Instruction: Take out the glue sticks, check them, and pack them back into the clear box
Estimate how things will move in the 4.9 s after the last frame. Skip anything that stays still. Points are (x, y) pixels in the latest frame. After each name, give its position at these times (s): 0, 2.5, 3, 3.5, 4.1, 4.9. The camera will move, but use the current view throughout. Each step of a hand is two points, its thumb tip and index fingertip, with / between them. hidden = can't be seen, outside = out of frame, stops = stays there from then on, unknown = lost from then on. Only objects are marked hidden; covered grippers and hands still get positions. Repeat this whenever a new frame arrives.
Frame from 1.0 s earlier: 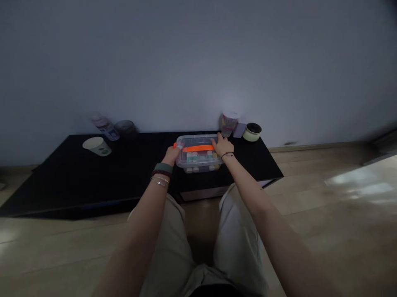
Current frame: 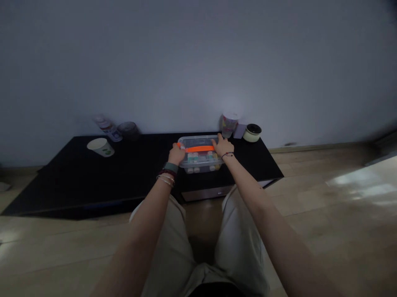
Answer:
clear plastic box with orange latches: (200, 158) (205, 159) (203, 159) (201, 158) (204, 161) (218, 208)
clear lid with orange handle: (199, 149) (206, 150) (203, 151) (201, 150) (204, 155) (218, 201)
white drawer: (225, 191) hidden (226, 206) (226, 208) (226, 217) (231, 227)
left hand: (183, 146)/(180, 145) (192, 152)/(196, 145) (204, 223)/(212, 214) (203, 233)/(209, 226) (205, 250)/(209, 244) (205, 255)/(210, 248)

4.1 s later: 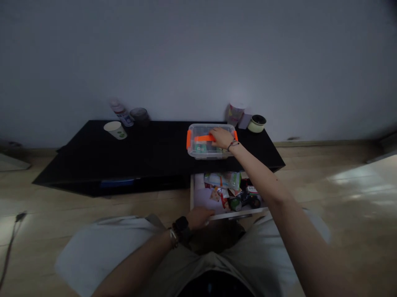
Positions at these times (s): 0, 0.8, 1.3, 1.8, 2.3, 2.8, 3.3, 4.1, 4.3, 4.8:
clear plastic box with orange latches: (211, 145) (223, 187) (220, 202) (218, 204) (218, 200) (214, 183) hidden hidden hidden hidden
clear lid with orange handle: (211, 139) (223, 180) (220, 197) (218, 201) (218, 197) (214, 180) hidden hidden hidden hidden
white drawer: (230, 198) (234, 207) (235, 201) (236, 200) (236, 197) (236, 187) (238, 181) (239, 174) stops
left hand: (210, 223)/(214, 219) (210, 227)/(214, 223) (209, 230)/(215, 226) (210, 229)/(216, 223) (209, 222)/(215, 213) (207, 198)/(209, 179) (204, 182)/(206, 168) (200, 176)/(205, 169) (201, 174)/(206, 169) (198, 178)/(206, 167)
right hand: (212, 142)/(210, 136) (224, 185)/(222, 177) (221, 202)/(217, 194) (218, 207)/(215, 200) (213, 193)/(212, 188) (212, 200)/(207, 176) (214, 181)/(213, 169) (214, 175)/(212, 170) (215, 173)/(212, 170) (217, 177)/(212, 169)

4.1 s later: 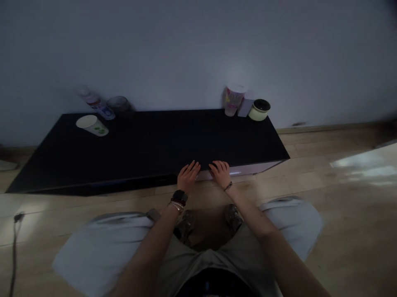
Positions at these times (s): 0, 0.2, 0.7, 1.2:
white drawer: (238, 171) (237, 170) (237, 172) (233, 185)
left hand: (195, 173)/(201, 166) (196, 172)/(201, 166) (193, 177)/(201, 164) (191, 186)/(200, 174)
right hand: (211, 171)/(208, 166) (211, 170)/(208, 166) (214, 174)/(209, 165) (209, 202)/(197, 193)

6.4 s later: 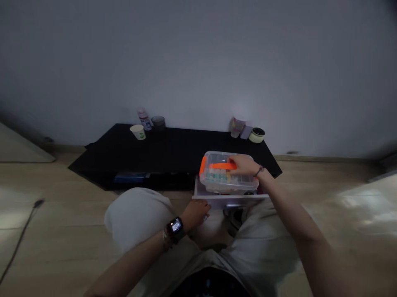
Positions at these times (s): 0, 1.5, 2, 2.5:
clear plastic box with orange latches: (228, 177) (220, 147) (219, 148) (214, 149)
clear lid with orange handle: (228, 167) (219, 141) (219, 143) (214, 144)
white drawer: (232, 195) (232, 179) stops
left hand: (207, 216)/(208, 212) (207, 143)/(210, 143) (203, 140)/(202, 134) (195, 142)/(194, 140)
right hand: (229, 172)/(229, 166) (227, 140)/(227, 137) (236, 143)/(236, 146) (235, 142)/(233, 144)

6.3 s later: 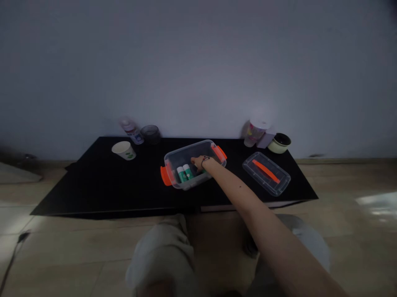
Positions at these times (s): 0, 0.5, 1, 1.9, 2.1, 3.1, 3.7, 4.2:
green and white glue stick: (196, 167) (198, 155) (240, 179) (241, 194) (242, 192) (243, 174) (243, 170) (243, 170)
white glue stick cap: hidden (192, 151) (238, 169) (243, 193) (243, 191) (228, 170) (236, 155) (236, 155)
right hand: (200, 173)/(193, 164) (199, 162)/(193, 149) (234, 171)/(226, 174) (237, 203)/(239, 199) (238, 200)/(239, 194) (238, 176)/(242, 171) (234, 146)/(233, 145) unknown

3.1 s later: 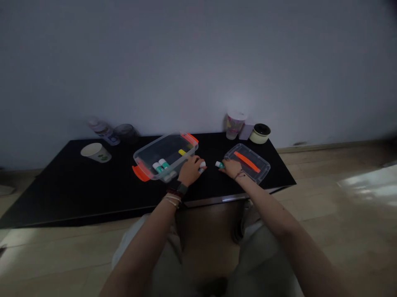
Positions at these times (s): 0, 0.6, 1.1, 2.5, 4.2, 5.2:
white glue stick cap: (203, 164) (220, 137) stops
yellow glue stick: (185, 154) (185, 154) hidden (207, 189) (182, 209) (199, 165)
yellow glue stick cap: (182, 152) (182, 152) hidden (213, 188) (284, 148) (211, 164)
left hand: (204, 167)/(203, 162) (208, 173)/(207, 168) (188, 179)/(187, 173) (205, 194)/(206, 191) (194, 199)/(196, 214) (198, 169)/(198, 162)
right hand: (220, 170)/(223, 165) (209, 140)/(210, 139) unknown

